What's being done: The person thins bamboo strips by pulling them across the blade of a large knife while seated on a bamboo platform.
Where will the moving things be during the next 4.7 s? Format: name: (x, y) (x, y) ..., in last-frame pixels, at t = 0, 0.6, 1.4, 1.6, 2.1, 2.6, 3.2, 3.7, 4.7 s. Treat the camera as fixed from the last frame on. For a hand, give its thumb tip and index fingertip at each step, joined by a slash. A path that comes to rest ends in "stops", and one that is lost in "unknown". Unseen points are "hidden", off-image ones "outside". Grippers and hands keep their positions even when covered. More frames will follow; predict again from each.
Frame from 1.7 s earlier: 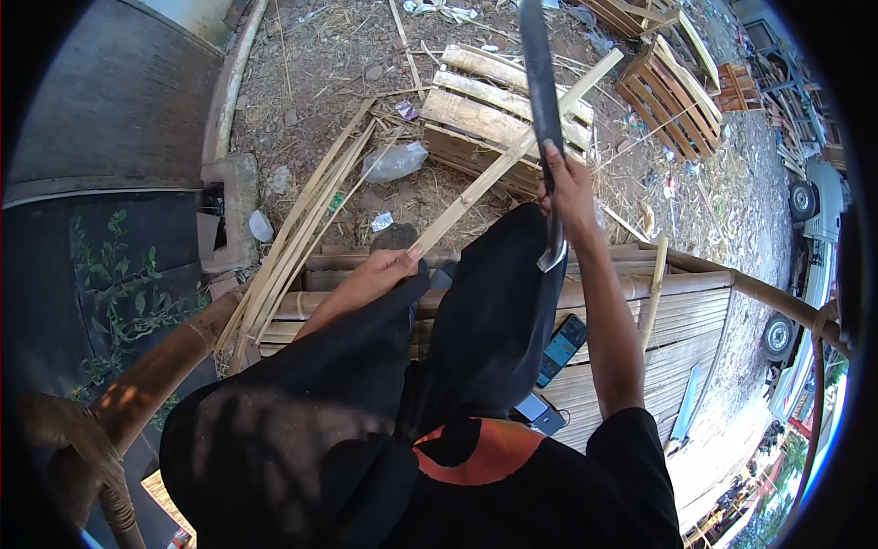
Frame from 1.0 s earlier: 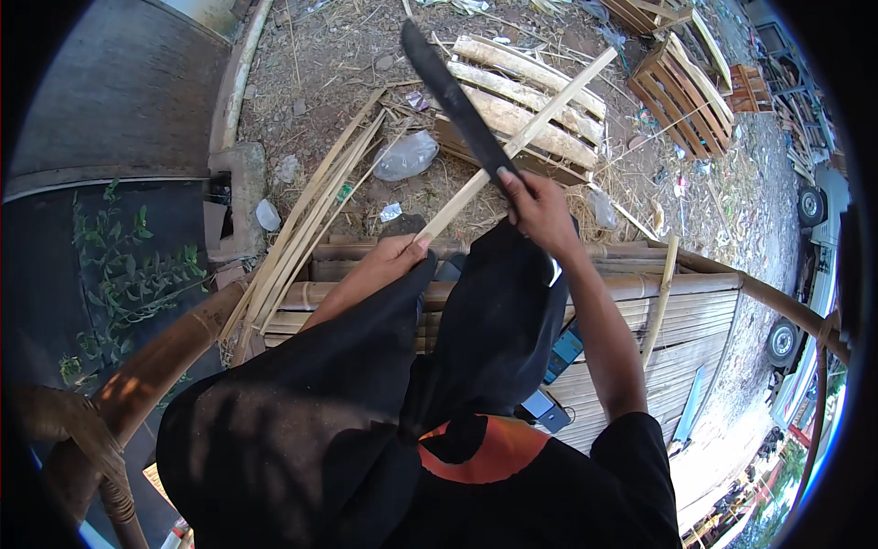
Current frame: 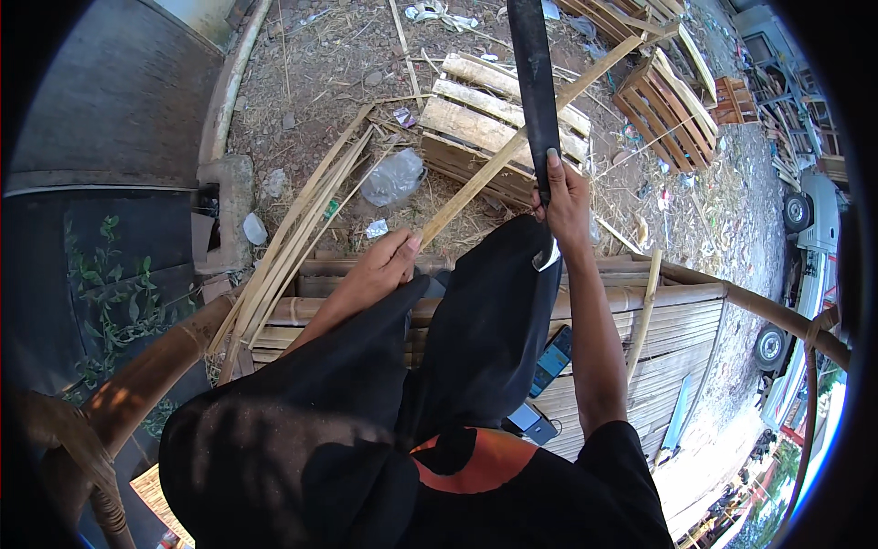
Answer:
large machete knife: (542, 117) (440, 144) (446, 138) (466, 135) (455, 157) (496, 129) (502, 131) (559, 107) (545, 101)
long bamboo strip: (524, 136) (491, 133) (482, 135) (481, 126) (478, 137) (495, 139) (497, 141) (527, 150) (506, 121)
left hand: (419, 238)/(411, 262) (404, 239)/(401, 264) (403, 234)/(403, 261) (401, 230)/(402, 255) (398, 235)/(400, 260) (403, 235)/(405, 262) (414, 237)/(414, 255) (408, 268)/(406, 267) (388, 244)/(380, 242)
right hand: (553, 152)/(534, 178) (478, 183)/(480, 207) (476, 173)/(476, 199) (486, 167)/(480, 200) (482, 187)/(482, 214) (497, 164)/(488, 197) (471, 160)/(478, 175) (566, 135)/(551, 160) (538, 137)/(534, 174)

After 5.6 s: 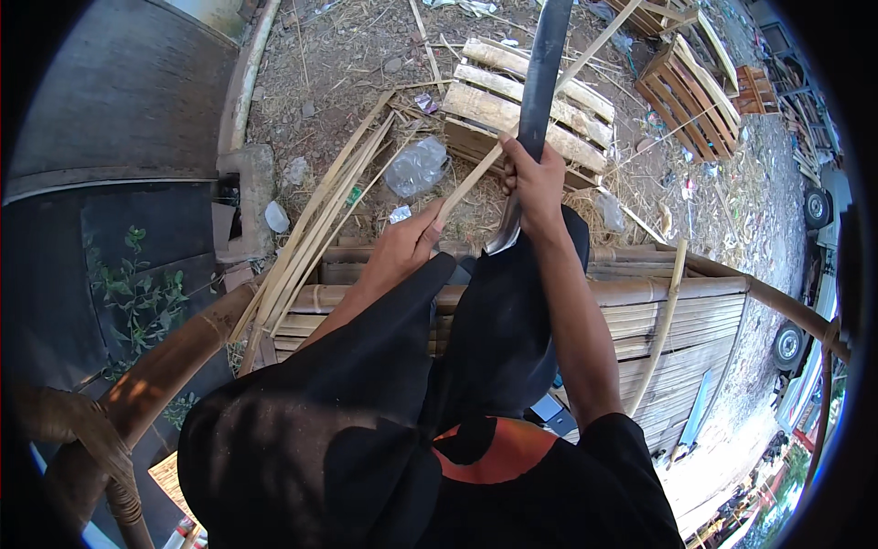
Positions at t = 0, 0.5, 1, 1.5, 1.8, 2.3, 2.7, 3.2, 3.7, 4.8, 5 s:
large machete knife: (536, 107) (577, 80) (574, 97) (506, 119) (539, 100) (455, 151) (528, 113) (595, 81) (562, 112) (497, 130) (518, 119)
long bamboo strip: (532, 110) (540, 116) (541, 130) (514, 113) (516, 121) (505, 116) (521, 120) (560, 123) (549, 118) (489, 133) (516, 128)
left hand: (441, 220)/(439, 204) (425, 238)/(421, 264) (432, 242)/(430, 273) (425, 236)/(422, 269) (423, 232)/(417, 264) (427, 221)/(423, 257) (437, 217)/(440, 247) (431, 243)/(434, 266) (435, 226)/(430, 262) (420, 207)/(432, 243) (429, 215)/(442, 241)
right hand: (503, 136)/(508, 153) (585, 107)/(560, 133) (573, 128)/(561, 156) (518, 158)/(513, 188) (527, 136)/(516, 168) (475, 185)/(476, 213) (500, 139)/(504, 157) (597, 108)/(575, 132) (561, 147)/(545, 175) (485, 167)/(487, 188) (488, 148)/(494, 162)

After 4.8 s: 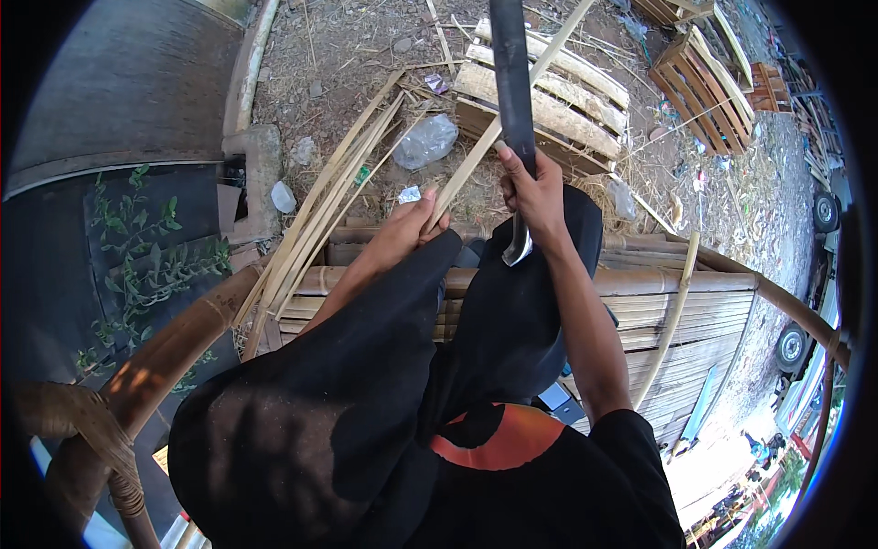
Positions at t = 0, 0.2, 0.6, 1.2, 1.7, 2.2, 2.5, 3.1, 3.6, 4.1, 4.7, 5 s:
large machete knife: (516, 110) (539, 99) (566, 91) (523, 112) (522, 116) (489, 123) (496, 124) (532, 108) (484, 126) (457, 132) (504, 115) (543, 96)
long bamboo strip: (508, 113) (536, 109) (546, 113) (536, 109) (537, 105) (524, 112) (534, 112) (521, 117) (515, 108) (508, 114) (508, 111) (525, 118)
left hand: (434, 186)/(446, 225) (444, 195)/(456, 223) (445, 220)/(444, 243) (441, 223)/(444, 248) (441, 219)/(445, 244) (439, 220)/(443, 246) (439, 223)/(444, 249) (432, 219)/(448, 243) (432, 212)/(440, 239) (431, 212)/(440, 238) (431, 209)/(441, 233) (436, 217)/(444, 246)
right hand: (503, 147)/(504, 170) (507, 128)/(513, 142) (566, 122)/(549, 147) (540, 138)/(529, 164) (523, 152)/(514, 183) (522, 151)/(511, 174) (510, 160)/(504, 187) (538, 136)/(527, 162) (504, 161)/(500, 190) (486, 169)/(481, 195) (512, 149)/(501, 179) (549, 122)/(533, 148)

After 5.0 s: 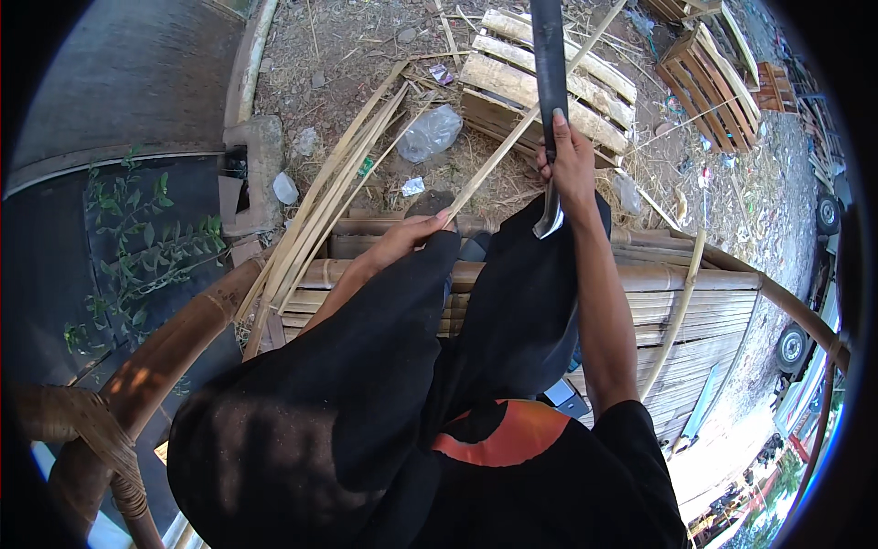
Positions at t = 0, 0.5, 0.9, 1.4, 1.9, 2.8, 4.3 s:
large machete knife: (553, 88) (564, 88) (531, 99) (535, 86) (555, 80) (496, 118) (498, 117)
long bamboo strip: (535, 110) (533, 107) (514, 108) (519, 103) (526, 102) (509, 98) (507, 98)
right hand: (559, 114)/(542, 140) (571, 113)/(555, 139) (543, 119)/(532, 149) (540, 114)/(525, 142) (552, 112)/(533, 141) (502, 154)/(491, 183) (503, 151)/(497, 183)

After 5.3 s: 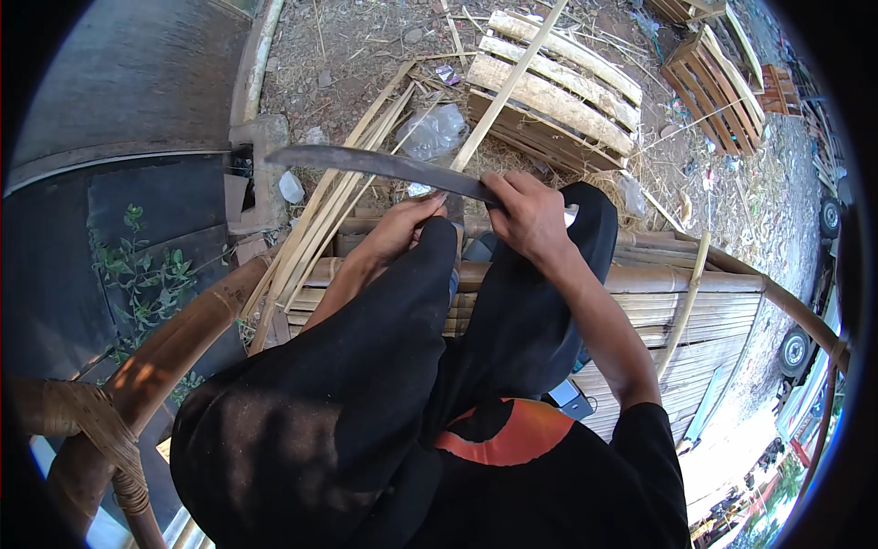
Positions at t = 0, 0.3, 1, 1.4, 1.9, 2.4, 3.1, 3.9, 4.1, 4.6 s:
large machete knife: (418, 172) (417, 194) (413, 191) (472, 128) (414, 185) (457, 125) (497, 108) (488, 120) (552, 74) (623, 83)
long bamboo strip: (503, 96) (516, 102) (522, 105) (492, 112) (507, 111) (512, 107) (478, 110) (523, 96) (521, 84) (566, 78)
left hand: (434, 195)/(444, 217) (436, 201)/(446, 214) (435, 215)/(445, 228) (433, 216)/(436, 236) (437, 217)/(432, 238) (437, 218)/(435, 232) (421, 219)/(422, 230) (437, 228)/(436, 239) (432, 230)/(435, 241) (456, 206)/(455, 220)
right hand: (495, 203)/(492, 180) (496, 207)/(498, 180) (496, 202)/(498, 183) (533, 160)/(536, 152) (496, 190)/(494, 176) (516, 168)/(517, 157) (546, 152)/(548, 147) (559, 151)/(559, 138) (592, 131)/(596, 127) (597, 109)/(600, 125)

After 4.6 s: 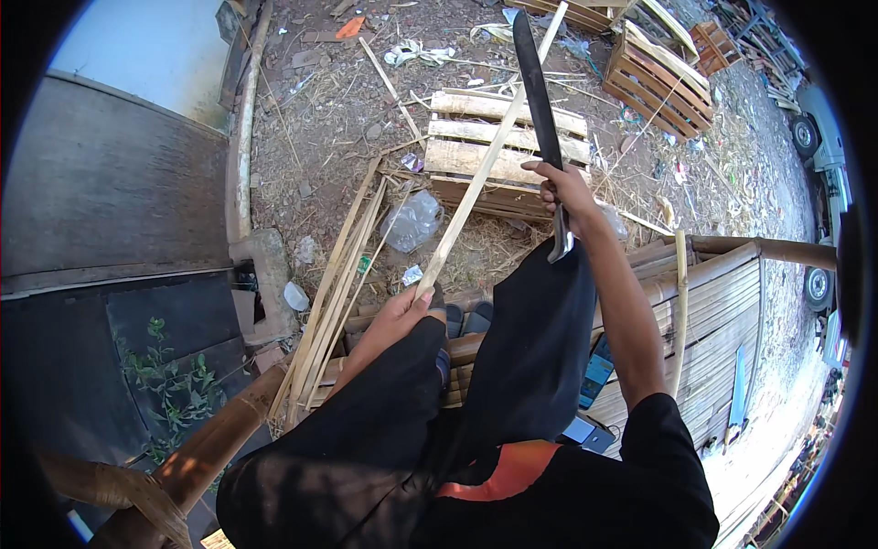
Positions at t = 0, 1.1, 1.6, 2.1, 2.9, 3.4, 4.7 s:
large machete knife: (546, 132) (542, 207) (518, 195) (395, 260) (424, 197) (489, 146) (539, 112)
long bamboo strip: (492, 151) (539, 178) (489, 155) (461, 165) (440, 175) (469, 172) (485, 136)
left hand: (427, 295)/(432, 305) (431, 288)/(422, 294) (432, 260)/(433, 286) (421, 274)/(423, 290) (412, 291)/(403, 301) (420, 294)/(408, 303) (411, 290)/(416, 306)
right hand: (530, 167)/(539, 179) (513, 223)/(503, 223) (484, 244)/(489, 257) (450, 285)/(453, 272) (475, 230)/(481, 223) (526, 184)/(534, 182) (564, 169)/(568, 163)

